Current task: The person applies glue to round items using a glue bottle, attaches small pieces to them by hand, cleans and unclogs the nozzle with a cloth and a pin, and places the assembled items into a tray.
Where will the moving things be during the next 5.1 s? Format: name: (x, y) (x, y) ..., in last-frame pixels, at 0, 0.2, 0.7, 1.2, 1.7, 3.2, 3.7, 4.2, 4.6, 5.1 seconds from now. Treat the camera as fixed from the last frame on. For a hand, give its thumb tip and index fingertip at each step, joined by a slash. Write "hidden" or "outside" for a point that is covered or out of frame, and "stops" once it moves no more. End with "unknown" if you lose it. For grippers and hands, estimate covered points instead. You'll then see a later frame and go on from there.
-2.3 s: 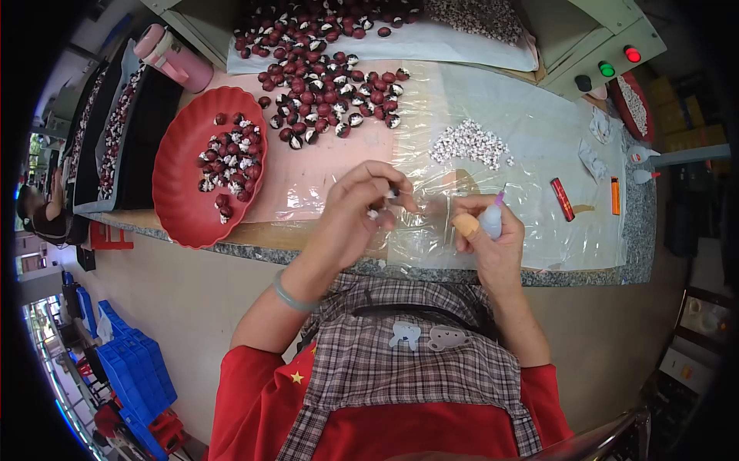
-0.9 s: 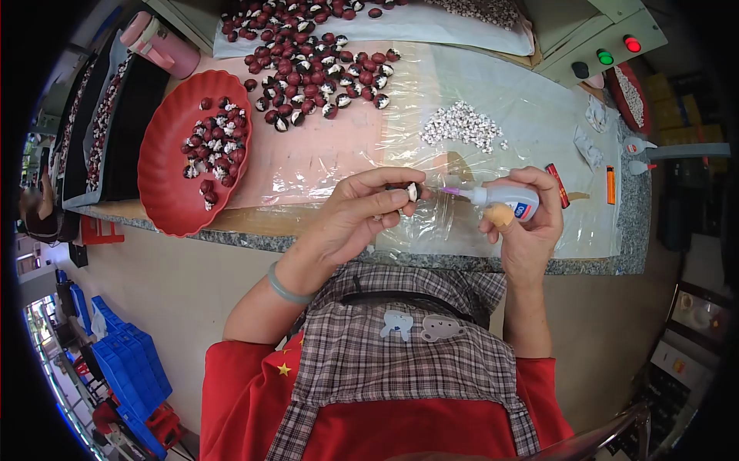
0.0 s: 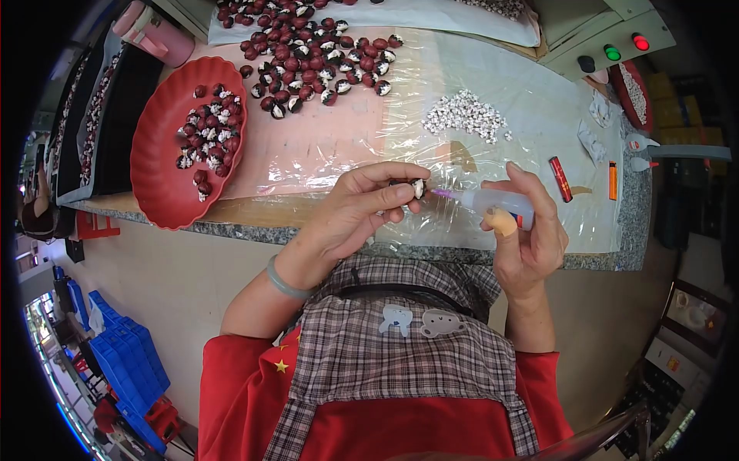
glue bottle with purple nozzle: (494, 204) (493, 204) (488, 209) (560, 169) (536, 144) (480, 204) (477, 211) (474, 222) (478, 193) (487, 194)
red, black and white round item: (417, 188) (417, 188) (417, 187) (412, 183) (412, 182) (424, 190) (425, 193) (427, 200) (401, 167) (386, 179)
tiny white piece: hidden hidden hidden hidden hidden (435, 197) (436, 196) (436, 202) (407, 171) hidden
left hand: (407, 189)/(423, 173) (408, 188)/(423, 173) (406, 188)/(422, 172) (402, 184)/(415, 170) (401, 183)/(415, 167) (421, 194)/(432, 183) (421, 202)/(429, 184) (422, 208)/(430, 186) (391, 161)/(410, 153) (376, 89)/(382, 71)
right hand: (485, 209)/(508, 170) (480, 209)/(504, 170) (473, 213)/(502, 171) (551, 171)/(557, 159) (520, 143)/(526, 137) (446, 205)/(447, 195) (440, 202)/(448, 195) (434, 212)/(443, 207) (437, 190)/(443, 178) (452, 190)/(455, 185)

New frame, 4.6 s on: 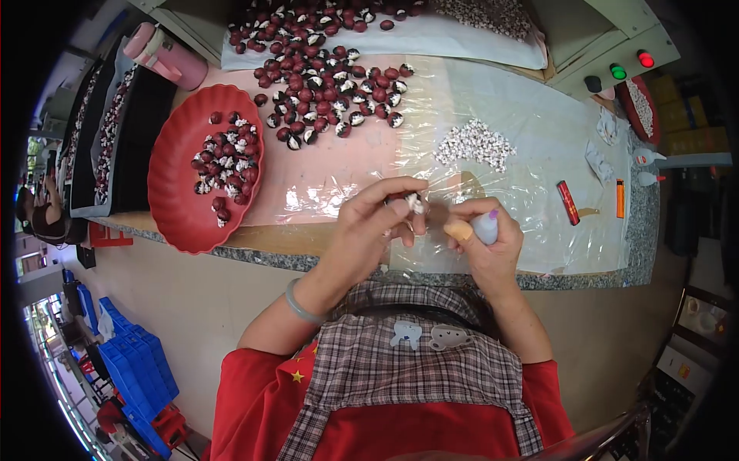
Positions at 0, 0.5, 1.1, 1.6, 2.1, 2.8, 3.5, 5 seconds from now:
glue bottle with purple nozzle: (486, 227) (495, 226) (499, 228) (516, 220) (513, 241) (506, 244) (503, 245) (532, 176)
red, black and white round item: (413, 204) (400, 216) (383, 232) (397, 240) (407, 242) (408, 242) (408, 242) (397, 237)
red, black and white round item: (395, 119) (396, 118) (414, 202) (426, 218) (433, 220) (436, 221) (435, 221) (423, 212)
left hand: (404, 199)/(422, 190) (389, 123)/(394, 104) (411, 207)/(422, 199) (422, 219)/(439, 202) (427, 220)/(441, 208) (431, 222)/(444, 211) (429, 221)/(444, 211) (410, 212)/(433, 201)
right hand: (447, 224)/(453, 212) (462, 223)/(465, 217) (494, 229)/(495, 206) (509, 223)/(520, 192) (508, 244)/(527, 208) (497, 246)/(518, 212) (493, 247)/(516, 214) (518, 172)/(524, 164)

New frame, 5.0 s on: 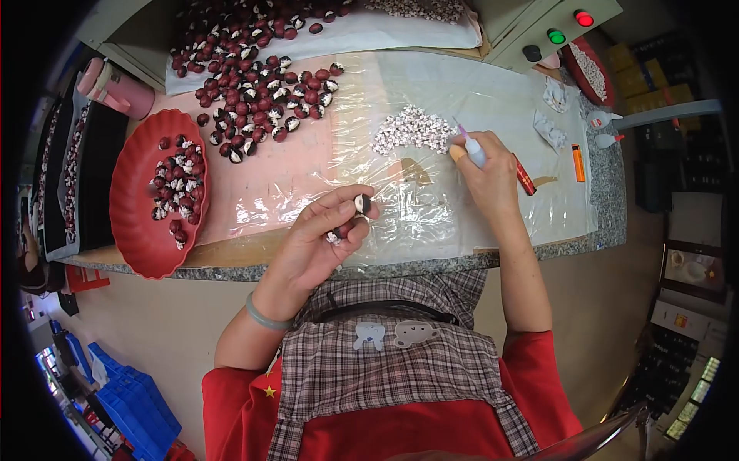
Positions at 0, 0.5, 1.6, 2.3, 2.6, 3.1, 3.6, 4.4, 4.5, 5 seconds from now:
glue bottle with purple nozzle: (475, 151) (466, 153) (436, 208) (431, 231) (427, 230) (429, 212) (518, 181) (521, 195) (486, 202) (432, 226)
red, black and white round item: (338, 232) (338, 235) (345, 218) (354, 232) (351, 233) (308, 213) hidden hidden hidden hidden
red, black and white round item: (363, 204) (366, 207) (373, 211) (380, 222) (377, 223) (336, 204) (266, 220) (163, 249) stops
crumpled white cloth: (550, 131) (550, 131) (550, 131) (550, 131) (550, 131) (550, 131) (550, 131) (442, 199) (416, 218) (389, 209)
tiny white piece: hidden hidden (388, 208) (388, 221) (385, 221) (343, 203) hidden hidden hidden hidden
left hand: (346, 205)/(369, 191) (356, 210)/(372, 194) (376, 223)/(377, 201) (379, 237)/(377, 212) (375, 236)/(376, 209) (333, 212)/(335, 191) (147, 183)/(142, 160) (427, 211)/(426, 169) (423, 216)/(420, 184) (382, 207)/(394, 187)
right hand: (458, 150)/(464, 141) (453, 151)/(456, 140) (396, 214)/(401, 209) (393, 226)/(396, 222) (390, 227)/(392, 223) (398, 223)/(391, 196) (492, 179)/(493, 162) (484, 195)/(488, 182) (451, 213)/(454, 196) (413, 237)/(417, 217)

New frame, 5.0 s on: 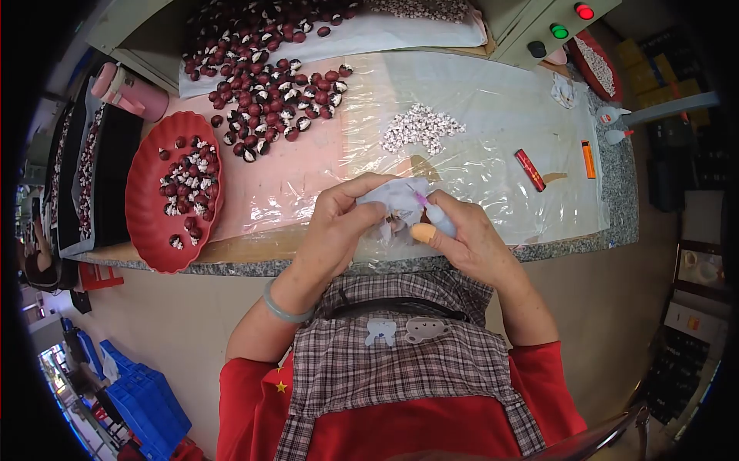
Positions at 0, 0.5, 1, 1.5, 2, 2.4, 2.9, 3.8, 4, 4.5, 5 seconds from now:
glue bottle with purple nozzle: (440, 220) (426, 234) (435, 247) (423, 248) (416, 254) (406, 255) (409, 266) hidden hidden (418, 268) (420, 270)
crumpled white cloth: (397, 204) (391, 233) (346, 189) (390, 222) (380, 229) (383, 236) (336, 199) (379, 247) (377, 249) (346, 220) (378, 233)
left hand: (389, 201)/(402, 182) (391, 209)/(396, 201) (335, 181)/(343, 174) (383, 225)/(377, 193) (374, 233)/(375, 205) (372, 244)/(375, 218) (334, 210)/(326, 178) (368, 251)/(389, 231) (358, 243)/(374, 223) (342, 229)/(343, 194) (372, 243)/(375, 200)
right hand: (420, 231)/(425, 211) (416, 252)/(399, 239) (425, 270)/(410, 262) (409, 267)/(398, 262) (404, 274)/(395, 268) (401, 248)/(397, 267) (403, 261)/(403, 284) (395, 255)/(396, 279) (398, 261)/(397, 282) (403, 255)/(403, 278) (403, 254)/(402, 278)

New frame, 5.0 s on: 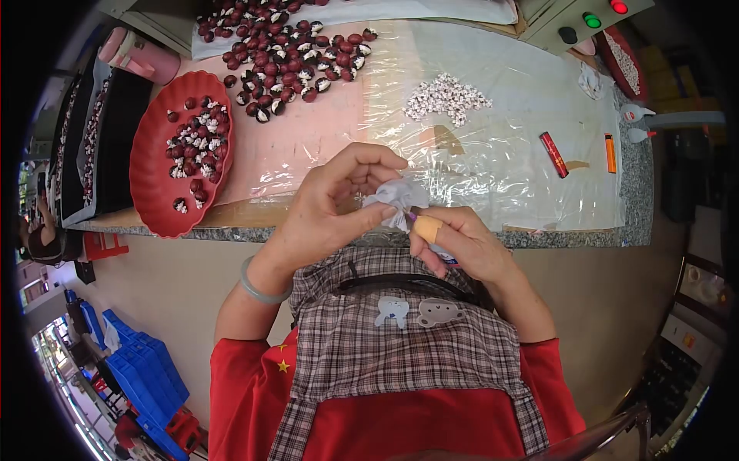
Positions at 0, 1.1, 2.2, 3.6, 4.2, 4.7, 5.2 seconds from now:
glue bottle with purple nozzle: (440, 244) (440, 250) (441, 256) (453, 257) (510, 193) (604, 131) (594, 152)
crumpled white cloth: (397, 201) (398, 209) (359, 181) (367, 186) (460, 196) (567, 117) (574, 113)
left hand: (392, 211)/(398, 164) (383, 216)/(404, 169) (350, 196)/(341, 143) (366, 196)/(364, 163) (476, 211)/(487, 188) (519, 179)/(537, 155) (597, 184)/(581, 119)
right hand: (423, 225)/(419, 252) (423, 225)/(418, 259) (424, 226)/(420, 265) (444, 215)/(436, 266) (499, 194)/(497, 187) (594, 130)/(607, 123) (597, 156)/(593, 126)

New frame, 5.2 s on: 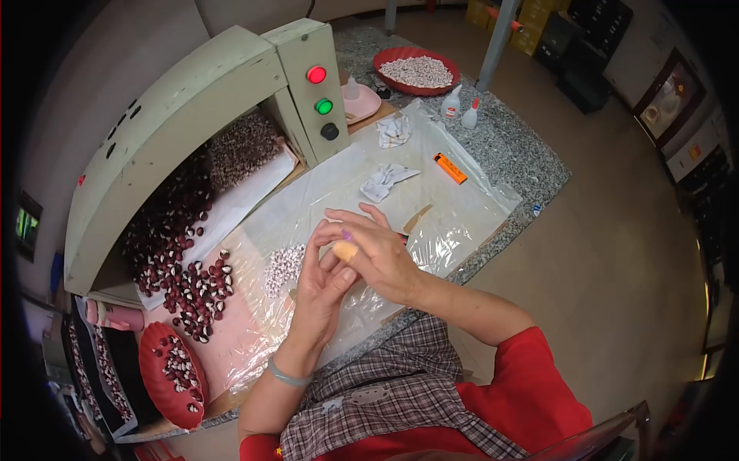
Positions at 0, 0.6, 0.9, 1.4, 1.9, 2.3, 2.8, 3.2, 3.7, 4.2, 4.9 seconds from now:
glue bottle with purple nozzle: (346, 244) (294, 287) (263, 304) (270, 356) (285, 373) (291, 377) (290, 365) (288, 365) (287, 367) (304, 382) (304, 384)
thin dark blade tool: hidden hidden hidden (350, 211) (296, 326) (309, 336) (307, 339) (307, 339) (316, 326) (308, 345) (309, 343)
left hand: (355, 270)/(334, 223) (294, 297)/(297, 258) (250, 294)/(271, 287) (259, 332)/(278, 322) (281, 354)/(289, 350) (287, 356)/(296, 350) (297, 355)/(301, 344) (296, 354)/(299, 343) (296, 352)/(297, 344) (302, 356)/(304, 351) (305, 356)/(304, 357)
right hand: (342, 250)/(331, 228) (347, 110)/(349, 102) (345, 105)/(353, 98) (367, 224)/(361, 221) (307, 337)/(304, 327) (316, 332)/(312, 329) (316, 347)/(311, 337) (318, 344)/(308, 334) (322, 338)/(318, 333) (325, 341)/(298, 336) (331, 336)/(298, 332)

